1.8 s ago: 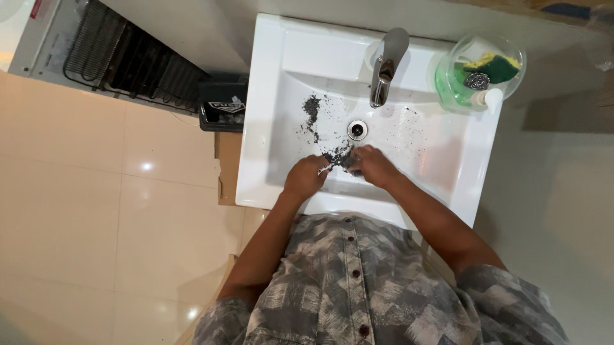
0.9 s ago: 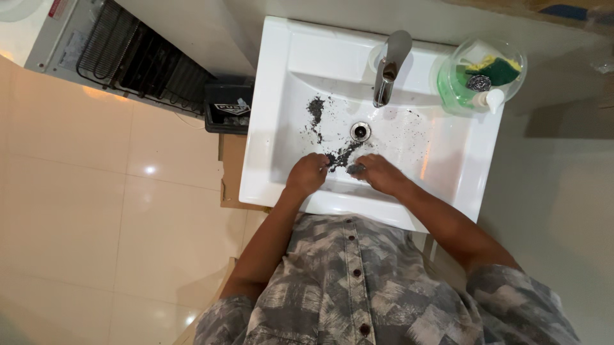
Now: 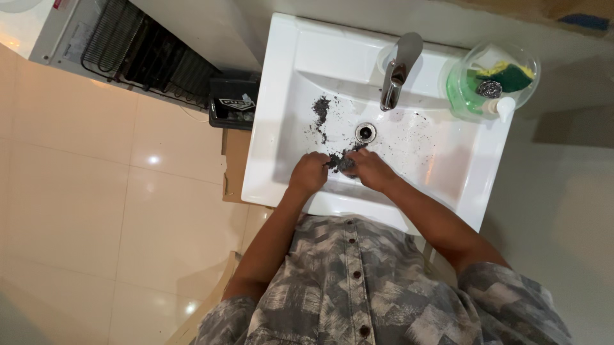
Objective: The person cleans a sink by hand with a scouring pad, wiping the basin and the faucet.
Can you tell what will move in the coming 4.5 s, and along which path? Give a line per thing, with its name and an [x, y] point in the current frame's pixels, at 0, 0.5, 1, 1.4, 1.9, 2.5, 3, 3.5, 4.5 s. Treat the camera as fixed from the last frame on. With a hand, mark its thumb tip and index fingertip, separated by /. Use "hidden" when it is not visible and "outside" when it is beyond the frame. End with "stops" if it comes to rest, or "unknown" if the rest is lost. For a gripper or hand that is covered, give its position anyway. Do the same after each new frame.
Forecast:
gray scouring pad: [346, 165] [372, 156] [348, 157] [372, 155] [334, 162] [353, 168] [321, 161] [348, 152] [339, 148]
left hand: [324, 167]/[327, 160] [325, 167]/[328, 161] [327, 169]/[329, 163] [325, 168]/[328, 162] [306, 166]/[315, 161] [306, 168]/[315, 162] [306, 163]/[313, 156] [304, 160]/[310, 153] [302, 161]/[308, 152]
right hand: [353, 174]/[344, 172] [376, 171]/[368, 160] [357, 172]/[344, 164] [378, 170]/[367, 159] [347, 174]/[332, 167] [361, 176]/[350, 168] [323, 169]/[318, 158] [352, 164]/[344, 157] [342, 161]/[337, 147]

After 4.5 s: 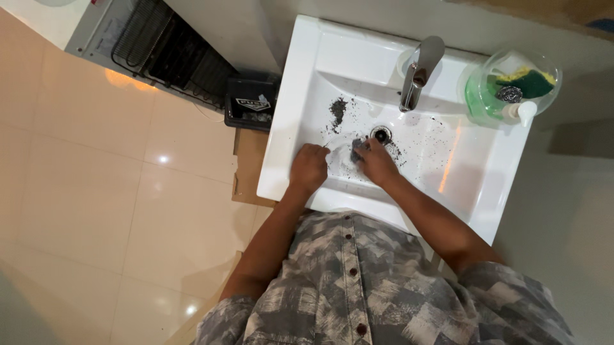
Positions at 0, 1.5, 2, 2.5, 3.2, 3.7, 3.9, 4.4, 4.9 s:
gray scouring pad: [358, 149] [325, 103] [330, 128] [347, 107] [336, 140] [367, 140] [353, 146] [382, 158] [388, 153]
left hand: [321, 159]/[328, 151] [300, 136]/[306, 127] [307, 133]/[312, 125] [309, 136]/[314, 129] [316, 137]/[321, 130] [320, 138]/[324, 133] [323, 140]/[328, 134] [327, 141]/[330, 136] [354, 146]/[356, 140]
right hand: [360, 163]/[356, 148] [323, 117]/[323, 99] [332, 142]/[332, 124] [346, 119]/[348, 103] [342, 149]/[335, 135] [372, 150]/[370, 139] [359, 155]/[356, 145] [383, 168]/[382, 158] [391, 157]/[387, 149]

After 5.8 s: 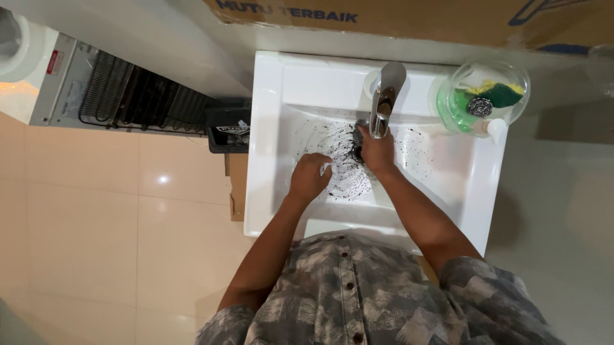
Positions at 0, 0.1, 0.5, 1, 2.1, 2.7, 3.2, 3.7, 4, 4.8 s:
gray scouring pad: [359, 136] [354, 133] [346, 141] [373, 164] [353, 156] [379, 154] [373, 146] [369, 142] [363, 133] [363, 140]
left hand: [328, 169]/[330, 163] [329, 170]/[331, 163] [328, 170]/[330, 163] [329, 175]/[330, 168] [325, 180]/[327, 173] [363, 141]/[364, 130] [388, 118]/[384, 113] [400, 96]/[390, 94] [365, 110]/[361, 111] [355, 134]/[355, 128]
right hand: [367, 138]/[362, 127] [361, 137]/[353, 127] [348, 145]/[347, 138] [375, 167]/[374, 159] [355, 165]/[355, 158] [383, 160]/[380, 149] [383, 144]/[371, 131] [365, 137]/[368, 141] [356, 139]/[358, 128] [372, 135]/[369, 125]

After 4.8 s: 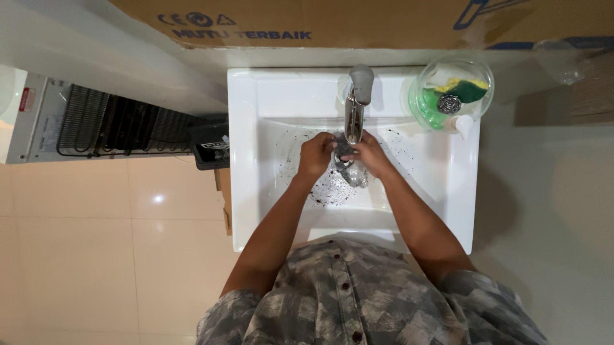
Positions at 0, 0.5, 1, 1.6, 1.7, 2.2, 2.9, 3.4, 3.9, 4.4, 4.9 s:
gray scouring pad: [342, 148] [339, 149] [341, 139] [346, 147] [347, 148] [353, 153] [361, 161] [357, 194] [293, 193] [272, 176] [260, 176]
left hand: [334, 143]/[333, 137] [328, 146]/[329, 141] [340, 142]/[343, 141] [343, 139]/[343, 137] [341, 133]/[343, 134] [367, 104]/[361, 114] [332, 167]/[331, 165] [305, 206]/[310, 198] [265, 208]/[272, 198] [241, 199]/[248, 182] [247, 191]/[250, 175]
right hand: [350, 142]/[347, 132] [336, 138]/[341, 142] [342, 141]/[337, 135] [340, 139]/[341, 136] [345, 141]/[345, 137] [340, 141]/[343, 136] [353, 160]/[360, 162] [357, 188]/[354, 186] [297, 201]/[292, 182] [269, 186]/[272, 169] [260, 186]/[261, 170]

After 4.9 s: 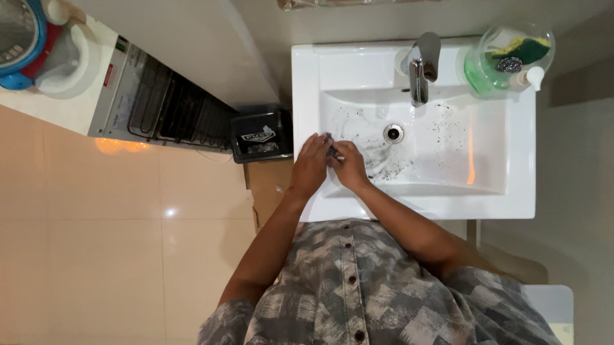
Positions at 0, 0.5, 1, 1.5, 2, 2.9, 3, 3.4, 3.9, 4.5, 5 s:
gray scouring pad: [330, 149] [344, 146] [335, 120] [335, 147] [348, 119] [358, 115] [362, 114] [340, 140] [357, 134] [346, 161] [346, 159]
left hand: [324, 159]/[328, 143] [316, 151]/[325, 138] [320, 150]/[325, 137] [319, 150]/[325, 137] [321, 151]/[326, 137] [325, 139]/[330, 127] [326, 139]/[330, 127] [326, 138]/[331, 128] [324, 144]/[333, 134] [327, 165]/[337, 152] [331, 164]/[337, 154]
right hand: [329, 159]/[331, 143] [340, 154]/[343, 140] [333, 130]/[332, 114] [334, 155]/[335, 140] [346, 128]/[348, 112] [355, 126]/[355, 110] [360, 125]/[363, 110] [341, 151]/[342, 135] [356, 142]/[357, 128] [344, 167]/[347, 154] [343, 164]/[349, 150]

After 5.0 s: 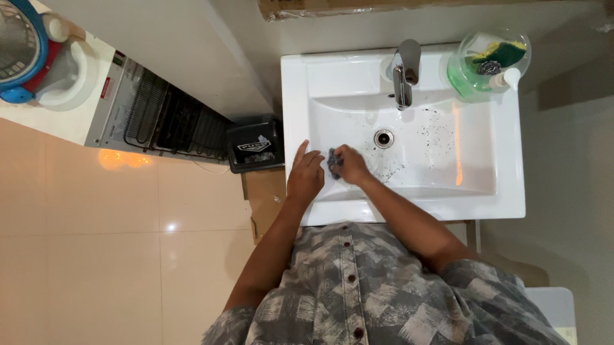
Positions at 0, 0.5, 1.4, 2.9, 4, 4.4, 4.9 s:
gray scouring pad: [335, 163] [359, 174] [364, 171] [385, 169] [398, 158] [426, 151] [422, 155]
left hand: [317, 168]/[323, 158] [318, 168]/[322, 160] [324, 168]/[329, 163] [353, 171]/[353, 165] [356, 176]/[353, 165] [368, 174]/[365, 164] [381, 166]/[379, 154]
right hand: [333, 169]/[338, 155] [359, 184]/[360, 169] [365, 180]/[364, 165] [392, 175]/[380, 167] [401, 167]/[396, 154] [438, 158]/[428, 150] [428, 162]/[422, 153]

